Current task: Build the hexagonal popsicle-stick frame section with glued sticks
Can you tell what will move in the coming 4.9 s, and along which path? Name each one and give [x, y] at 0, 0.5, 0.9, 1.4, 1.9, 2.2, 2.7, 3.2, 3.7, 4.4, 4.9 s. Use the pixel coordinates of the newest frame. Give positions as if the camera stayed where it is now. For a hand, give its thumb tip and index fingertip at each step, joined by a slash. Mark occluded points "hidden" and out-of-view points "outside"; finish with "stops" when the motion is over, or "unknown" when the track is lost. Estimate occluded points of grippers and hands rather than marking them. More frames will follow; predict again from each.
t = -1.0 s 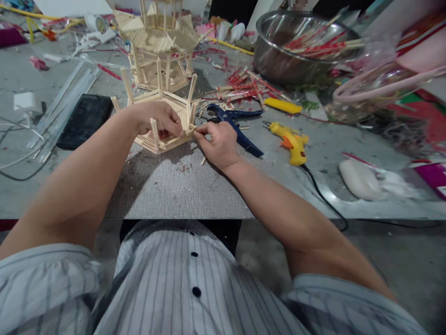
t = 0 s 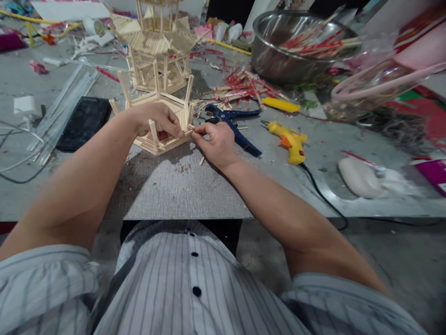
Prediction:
yellow hot glue gun: [290, 140] [290, 140] [290, 140] [290, 140] [290, 140] [290, 140] [290, 140] [290, 140] [290, 140] [290, 136] [287, 109]
right hand: [191, 133]/[192, 136] [191, 133]/[192, 135] [192, 133]/[193, 135] [192, 133]/[192, 136] [190, 131]/[192, 135] [189, 133]/[191, 133] [193, 133]/[191, 133] [193, 133]/[192, 134] [192, 137]/[193, 131] [284, 149]/[299, 145] [263, 126]/[267, 122]

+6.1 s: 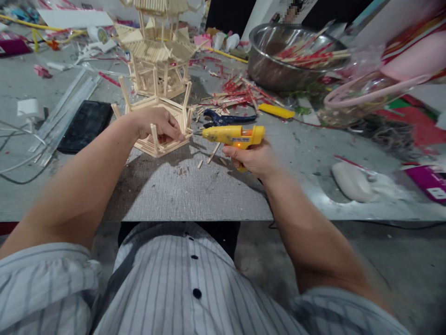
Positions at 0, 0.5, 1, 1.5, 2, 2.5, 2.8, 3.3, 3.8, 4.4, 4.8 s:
yellow hot glue gun: [236, 138] [236, 137] [236, 137] [236, 137] [237, 137] [252, 129] [301, 122] [296, 137] [287, 143] stops
right hand: [219, 148]/[231, 153] [220, 147]/[230, 151] [220, 148]/[230, 152] [219, 148]/[229, 152] [219, 147]/[230, 153] [235, 135]/[242, 138] [286, 125]/[293, 127] [284, 135]/[293, 138] [295, 136]/[296, 141] [196, 138]/[192, 131] [192, 139]/[189, 134]

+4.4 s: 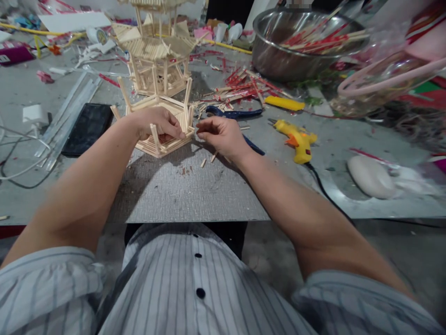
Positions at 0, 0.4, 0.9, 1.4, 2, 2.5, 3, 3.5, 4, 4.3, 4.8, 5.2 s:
left hand: [186, 141]/[174, 140] [187, 141]/[176, 138] [186, 140]/[175, 139] [184, 145]/[172, 145] [184, 146]/[173, 144] [184, 145]/[173, 143] [188, 143]/[173, 143] [184, 143]/[173, 143] [180, 143]/[173, 142] [180, 143]/[174, 143] [180, 134]/[173, 138] [163, 113]/[163, 116]
right hand: [198, 137]/[194, 130] [194, 138]/[191, 133] [202, 136]/[191, 128] [192, 146]/[185, 137] [190, 143]/[189, 142] [189, 143]/[189, 142] [189, 142]/[190, 139] [188, 142]/[190, 140] [187, 142]/[190, 140] [187, 142]/[191, 140] [194, 139]/[193, 136] [194, 136]/[191, 132]

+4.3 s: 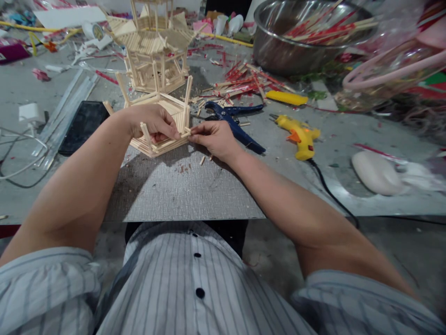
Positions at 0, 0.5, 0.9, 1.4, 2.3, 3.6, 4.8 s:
left hand: [178, 140]/[172, 141] [178, 131]/[171, 135] [159, 110]/[159, 112] [131, 143]/[137, 136] [134, 155]/[134, 153] [126, 155]/[129, 148] [132, 152]/[130, 153]
right hand: [185, 139]/[189, 137] [192, 136]/[191, 132] [193, 133]/[189, 129] [193, 138]/[180, 130] [186, 151]/[173, 149] [186, 154]/[181, 149] [187, 155]/[179, 155]

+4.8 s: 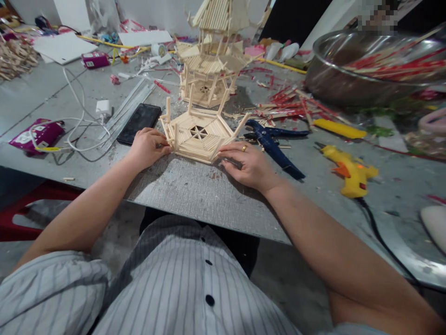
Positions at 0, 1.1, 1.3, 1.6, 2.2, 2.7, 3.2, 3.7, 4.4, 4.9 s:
left hand: [173, 148]/[169, 148] [172, 147]/[171, 151] [172, 148]/[172, 148] [172, 150]/[173, 148] [158, 144]/[164, 145] [151, 136]/[158, 133] [148, 138]/[158, 126] [143, 118]/[145, 130] [208, 177]/[207, 175] [219, 181]/[215, 172]
right hand: [223, 161]/[215, 159] [223, 162]/[214, 160] [223, 162]/[214, 160] [223, 162]/[215, 160] [223, 162]/[216, 160] [232, 154]/[222, 152] [230, 154]/[222, 151] [231, 153]/[226, 155] [243, 152]/[237, 152] [250, 155]/[244, 155]

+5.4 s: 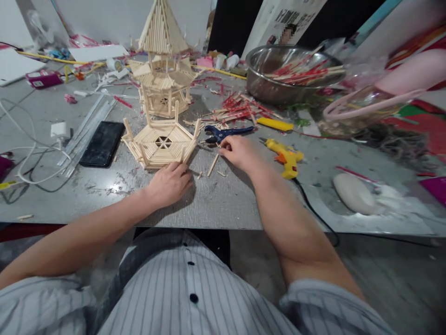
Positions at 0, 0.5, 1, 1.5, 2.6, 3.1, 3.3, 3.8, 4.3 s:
left hand: [191, 182]/[188, 178] [190, 179]/[188, 177] [190, 178]/[189, 176] [187, 178]/[188, 176] [190, 180]/[193, 177] [190, 181]/[192, 180] [191, 182]/[191, 182] [205, 188]/[204, 190] [211, 178]/[203, 178]
right hand: [221, 151]/[220, 149] [229, 142]/[230, 138] [231, 139]/[229, 132] [230, 147]/[225, 146] [218, 147]/[213, 148] [214, 145]/[212, 146] [213, 146]/[210, 147] [229, 139]/[225, 138] [212, 178]/[213, 163]

